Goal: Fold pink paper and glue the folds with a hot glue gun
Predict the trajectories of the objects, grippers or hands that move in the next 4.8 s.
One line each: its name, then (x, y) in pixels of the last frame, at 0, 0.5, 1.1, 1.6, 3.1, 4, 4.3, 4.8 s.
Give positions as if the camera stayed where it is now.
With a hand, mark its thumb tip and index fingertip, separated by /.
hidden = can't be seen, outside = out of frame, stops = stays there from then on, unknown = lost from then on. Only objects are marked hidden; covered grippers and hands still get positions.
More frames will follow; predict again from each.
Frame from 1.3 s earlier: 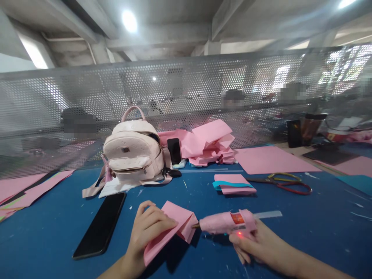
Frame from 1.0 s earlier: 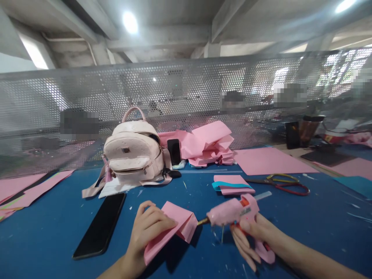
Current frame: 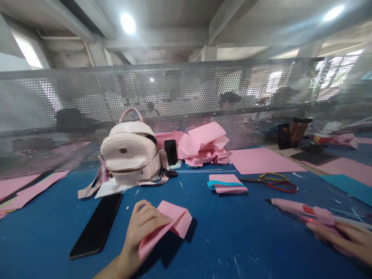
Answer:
pink hot glue gun: (283, 212) (314, 214) stops
folded pink paper piece: (167, 224) (169, 228) (180, 244) (182, 240) (181, 243) (169, 228) (168, 224) (168, 224)
left hand: (169, 232)/(172, 224) (165, 227)/(170, 226) (175, 240)/(177, 239) (179, 246)/(184, 236) (178, 250)/(184, 234) (167, 228)/(174, 219) (165, 221)/(174, 212) (165, 224)/(173, 211)

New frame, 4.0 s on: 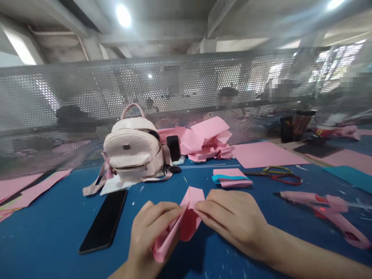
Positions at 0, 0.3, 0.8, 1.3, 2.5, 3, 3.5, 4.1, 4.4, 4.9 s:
folded pink paper piece: (182, 222) (180, 218) (180, 218) (182, 220) (180, 215) (181, 220) (183, 222) (181, 226) (183, 227) (188, 234)
left hand: (179, 221)/(186, 213) (176, 215)/(186, 206) (177, 218)/(185, 205) (175, 222)/(186, 209) (172, 215)/(178, 214) (173, 225)/(182, 218) (163, 239)/(185, 223) (176, 244)/(188, 226) (180, 244)/(189, 225) (176, 247)/(192, 233)
right hand: (203, 210)/(199, 212) (203, 208)/(197, 212) (204, 209)/(200, 214) (205, 213)/(198, 214) (213, 229)/(194, 200) (209, 227)/(200, 215) (210, 225)/(202, 217) (215, 226)/(202, 221) (212, 229)/(206, 202) (209, 248)/(205, 206)

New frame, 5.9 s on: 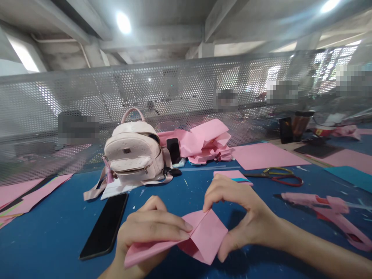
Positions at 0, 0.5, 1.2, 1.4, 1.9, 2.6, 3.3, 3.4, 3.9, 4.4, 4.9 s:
folded pink paper piece: (188, 239) (188, 239) (189, 239) (188, 239) (188, 239) (187, 239) (187, 240) (185, 234) (184, 233) (183, 219) (184, 205)
left hand: (171, 249)/(191, 236) (170, 252)/(191, 239) (170, 253)/(191, 238) (170, 255)/(190, 240) (173, 249)/(193, 235) (173, 250)/(191, 238) (179, 247)/(192, 236) (182, 233)/(189, 228) (184, 225)/(186, 231) (173, 205)/(148, 173) (172, 203)/(172, 191)
right hand: (212, 261)/(207, 213) (212, 265)/(208, 216) (213, 264)/(209, 215) (212, 262)/(209, 213) (212, 261)/(213, 212) (212, 261)/(210, 212) (211, 262)/(205, 224) (208, 260)/(202, 221) (201, 260)/(197, 224) (198, 215)/(199, 204) (201, 205)/(200, 200)

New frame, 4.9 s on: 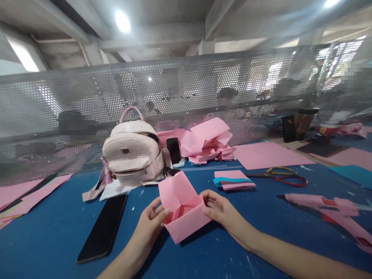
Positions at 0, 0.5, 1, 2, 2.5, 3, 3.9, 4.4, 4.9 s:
folded pink paper piece: (183, 208) (174, 209) (174, 215) (176, 228) (179, 226) (179, 221) (181, 219) (203, 241) (211, 243)
left hand: (171, 206)/(171, 193) (167, 205)/(168, 208) (162, 205)/(164, 202) (162, 216)/(164, 215) (169, 214)/(171, 215) (171, 209)/(172, 207) (172, 209)/(175, 206) (186, 254)/(199, 243) (192, 262)/(204, 245)
right hand: (201, 209)/(200, 202) (198, 210)/(190, 197) (196, 230)/(188, 210) (196, 243)/(187, 223) (197, 240)/(187, 222) (197, 226)/(190, 216) (201, 220)/(195, 216) (203, 226)/(200, 223) (204, 211)/(204, 215)

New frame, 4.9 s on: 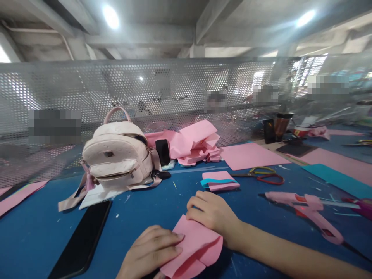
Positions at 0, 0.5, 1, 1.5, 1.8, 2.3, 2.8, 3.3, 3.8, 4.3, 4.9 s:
folded pink paper piece: (193, 248) (188, 256) (180, 229) (179, 238) (178, 244) (179, 246) (178, 237) (178, 238) (176, 229) (176, 236) (173, 231)
left hand: (172, 272)/(185, 252) (161, 256)/(177, 212) (163, 235)/(160, 215) (169, 247)/(166, 217) (167, 251)/(173, 236) (163, 248)/(172, 242) (166, 246)/(168, 225) (168, 248)/(167, 233) (163, 238)/(162, 243) (168, 238)/(173, 233) (168, 263)/(172, 266)
right hand: (189, 214)/(189, 218) (195, 251)/(190, 252) (196, 202)/(193, 216) (180, 244)/(180, 243) (182, 249)/(181, 253) (184, 242)/(184, 252) (186, 234)/(185, 240) (182, 243)/(183, 241) (188, 225)/(186, 230) (186, 234)/(185, 239) (185, 233)/(184, 238)

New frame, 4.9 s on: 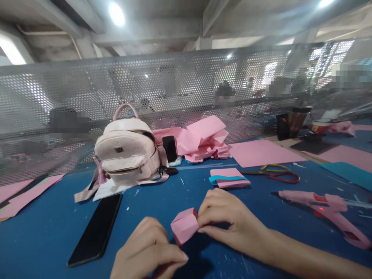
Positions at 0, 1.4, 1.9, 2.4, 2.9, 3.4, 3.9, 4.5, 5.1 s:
folded pink paper piece: (185, 226) (191, 231) (191, 228) (193, 223) (192, 222) (189, 230) (185, 248) (184, 247) (187, 250)
left hand: (182, 256)/(187, 258) (170, 229)/(183, 229) (168, 223)/(172, 218) (151, 199)/(157, 197) (176, 229)/(179, 200) (176, 233)/(180, 206) (173, 237)/(181, 208) (174, 233)/(184, 213) (173, 238)/(183, 213)
right hand: (198, 228)/(197, 233) (194, 233)/(195, 236) (194, 228)/(195, 229) (198, 220)/(196, 222) (198, 215)/(197, 217) (205, 268)/(178, 237) outside/(173, 256) outside/(172, 255) outside/(177, 272)

